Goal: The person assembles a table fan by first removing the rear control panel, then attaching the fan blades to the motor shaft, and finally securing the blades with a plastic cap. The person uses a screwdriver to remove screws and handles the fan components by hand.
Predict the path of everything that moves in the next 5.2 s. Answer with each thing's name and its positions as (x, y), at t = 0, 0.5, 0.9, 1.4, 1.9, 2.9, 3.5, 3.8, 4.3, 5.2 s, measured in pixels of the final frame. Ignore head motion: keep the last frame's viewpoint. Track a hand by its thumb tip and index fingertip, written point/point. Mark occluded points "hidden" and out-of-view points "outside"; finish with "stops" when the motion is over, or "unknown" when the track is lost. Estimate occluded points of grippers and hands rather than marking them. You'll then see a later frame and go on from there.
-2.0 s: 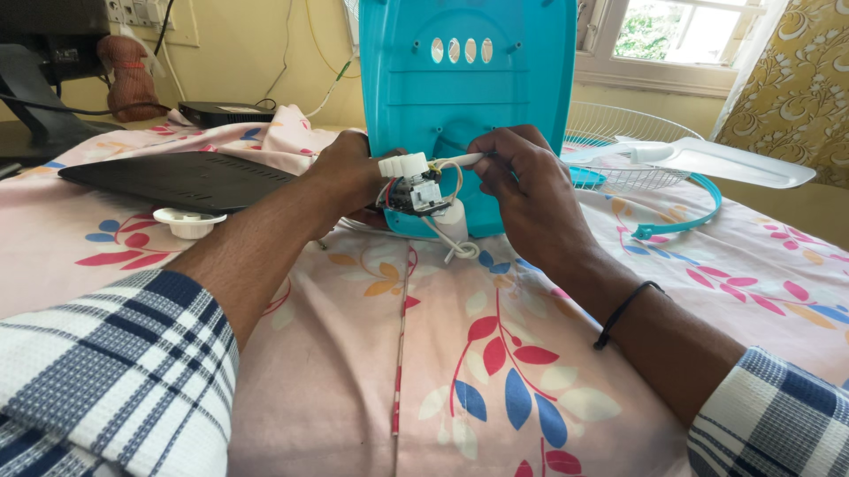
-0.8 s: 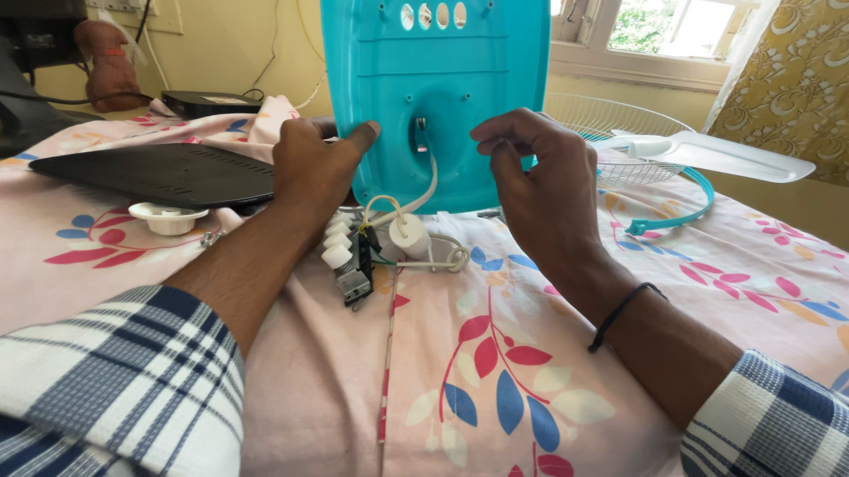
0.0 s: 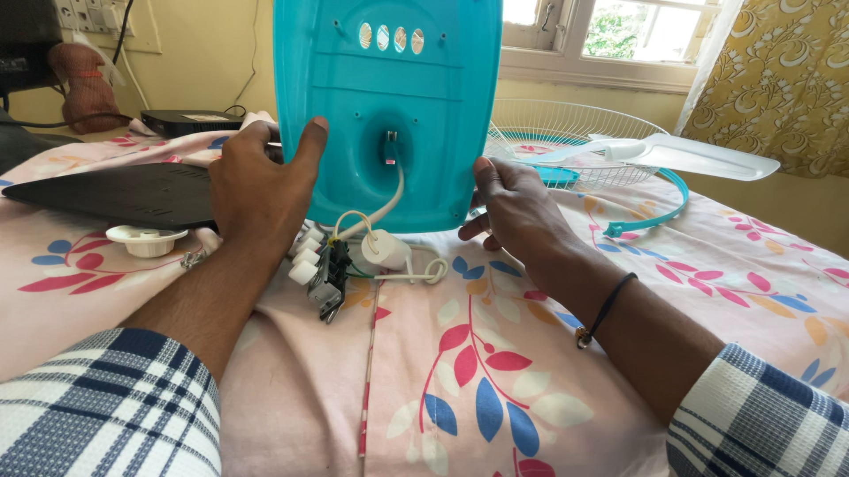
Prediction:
teal table fan with white rear grille: (389, 106) (406, 118) (408, 118) (402, 105) (405, 120) (358, 121) (348, 121) (359, 121) (358, 117) (337, 110)
left hand: (324, 125)/(292, 151) (312, 110)/(290, 132) (317, 87)/(313, 100) (463, 175)/(431, 175) (504, 190)/(453, 192) (471, 180)/(415, 176) (462, 190)/(420, 184) (461, 197)/(425, 188) (458, 199)/(426, 193) (449, 182)/(412, 201)
right hand: (479, 159)/(461, 190) (520, 127)/(487, 160) (538, 165)/(528, 162) (548, 155)/(525, 166) (539, 169)/(534, 170) (478, 135)/(448, 152) (457, 96)/(441, 120) (450, 105)/(428, 118) (450, 100)/(428, 108) (475, 71)/(449, 104)

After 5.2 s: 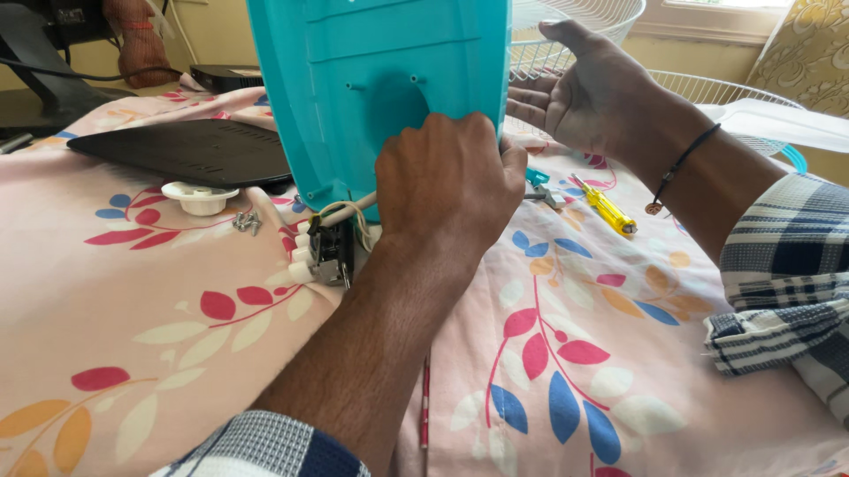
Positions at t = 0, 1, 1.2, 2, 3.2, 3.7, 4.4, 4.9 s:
teal table fan with white rear grille: (391, 73) (365, 74) (367, 75) (374, 65) (382, 32) (374, 57) (361, 78) (371, 77)
left hand: (516, 150)/(473, 171) (417, 193)/(384, 184) (444, 185)/(389, 175) (439, 162)/(398, 172) (417, 104)/(399, 84) (539, 150)/(516, 120) (438, 139)/(423, 119) (434, 167)/(432, 169)
right hand: (544, 25)/(509, 65) (574, 73)/(545, 114) (559, 90)/(549, 105) (630, 91)/(614, 109) (527, 108)/(539, 84) (526, 116)/(541, 70) (614, 136)/(617, 143) (620, 131)/(579, 147)

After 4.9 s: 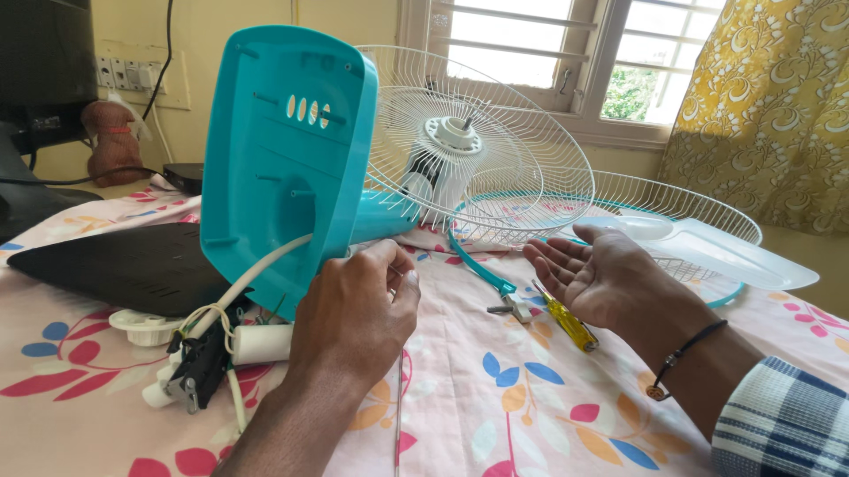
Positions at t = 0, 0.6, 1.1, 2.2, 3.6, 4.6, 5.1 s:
teal table fan with white rear grille: (348, 199) (350, 206) (352, 204) (353, 184) (349, 197) (332, 206) (342, 207)
left hand: (408, 276)/(406, 276) (407, 284)/(403, 277) (435, 264)/(432, 229) (361, 242)/(367, 208) (343, 256)/(334, 217) (346, 324)/(323, 285) (220, 261)/(246, 263)
right hand: (581, 229)/(545, 241) (515, 218)/(491, 231) (531, 170)/(494, 203) (547, 188)/(518, 215) (517, 216)/(493, 212) (508, 208)/(485, 224) (623, 170)/(598, 203)

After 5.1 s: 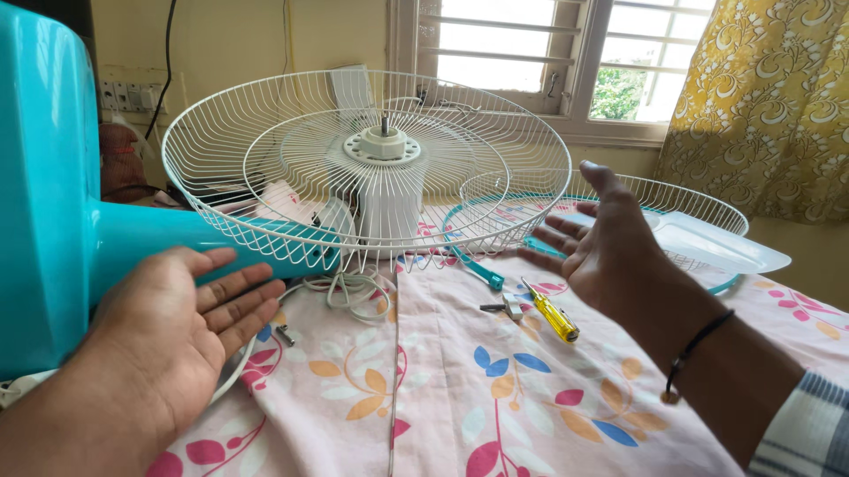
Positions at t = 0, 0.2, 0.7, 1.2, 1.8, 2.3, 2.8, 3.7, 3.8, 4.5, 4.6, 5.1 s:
teal table fan with white rear grille: (318, 205) (318, 205) (327, 211) (327, 209) (359, 214) (372, 222) (353, 224) (382, 231) (384, 230) (389, 233) (389, 236) (402, 213)
left hand: (205, 258)/(233, 263) (183, 197)/(218, 246) (243, 205)/(259, 207) (218, 216)/(238, 216) (339, 191)/(318, 160) (410, 175)/(395, 150) (411, 170)/(399, 156) (421, 172)/(398, 163) (423, 179)/(398, 165) (410, 176)/(400, 161) (409, 175)/(399, 162) (412, 166)/(398, 151)
right hand: (585, 168)/(570, 202) (587, 145)/(589, 166) (544, 186)/(528, 194) (536, 233)/(519, 239) (543, 235)/(544, 235) (547, 231)/(592, 199) (519, 241)/(553, 198) (506, 244)/(533, 209) (500, 253)/(522, 215) (618, 166)/(622, 151) (622, 189)/(628, 175) (588, 241)/(592, 226)

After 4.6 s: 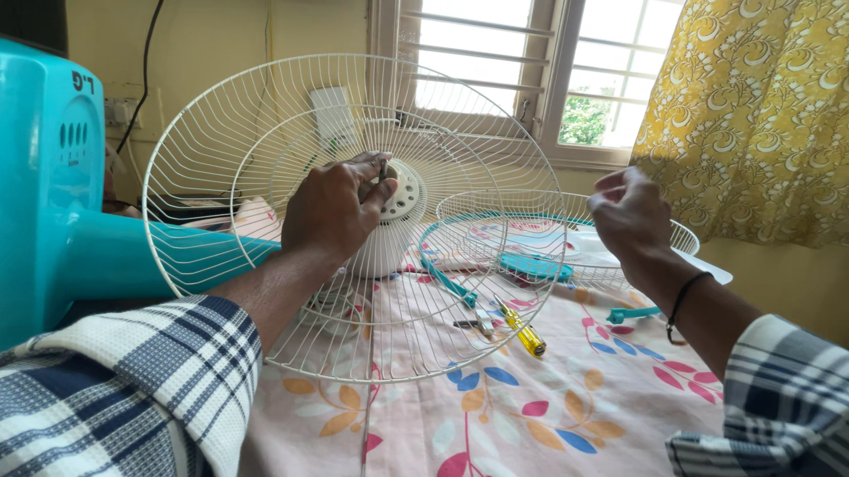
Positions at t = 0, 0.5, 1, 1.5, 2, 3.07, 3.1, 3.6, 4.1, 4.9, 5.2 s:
teal table fan with white rear grille: (369, 245) (376, 224) (381, 226) (372, 238) (361, 234) (361, 254) (361, 254) (360, 254) (359, 250) (241, 244) (239, 248)
translucent white three-blade propeller: (597, 246) (597, 246) (581, 239) (597, 167) (473, 90) (394, 166) (394, 166) (396, 167) (396, 164) (384, 145) (382, 148)
left hand: (389, 185)/(379, 172) (391, 177)/(377, 162) (385, 182)/(368, 169) (381, 188)/(365, 175) (369, 188)/(362, 172) (385, 185)/(373, 186) (385, 186)/(372, 186) (381, 193)/(371, 199) (378, 195)/(365, 186) (377, 219)/(360, 174) (377, 220)/(360, 175)
right hand: (589, 201)/(595, 187) (560, 249)/(563, 236) (585, 260)/(614, 228) (631, 213)/(676, 180) (472, 169)/(517, 118) (398, 237)/(440, 172) (399, 235)/(439, 178) (377, 215)/(428, 156) (377, 203)/(435, 155) (366, 197)/(425, 130) (371, 196)/(418, 134)

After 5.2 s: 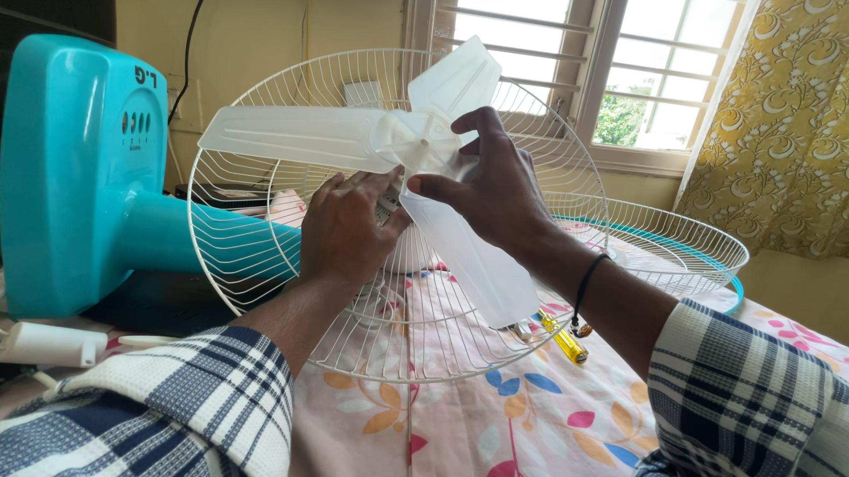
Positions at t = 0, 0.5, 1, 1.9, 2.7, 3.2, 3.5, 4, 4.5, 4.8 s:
translucent white three-blade propeller: (422, 142) (420, 143) (418, 143) (417, 142) (416, 142) (414, 143) (414, 146) (415, 148) (414, 152) (417, 161)
left hand: (412, 214)/(397, 169) (412, 215)/(398, 167) (413, 213)/(398, 167) (423, 217)/(399, 188) (421, 217)/(402, 182) (420, 210)/(405, 186) (415, 215)/(402, 171) (413, 218)/(399, 169) (413, 222)/(399, 172) (401, 220)/(395, 189)
right hand: (410, 189)/(459, 129) (409, 188)/(453, 132) (413, 188)/(454, 133) (426, 189)/(440, 132) (437, 189)/(438, 133) (433, 190)/(437, 133) (420, 193)/(440, 142) (422, 194)/(444, 146) (427, 197)/(437, 142) (419, 207)/(441, 161)

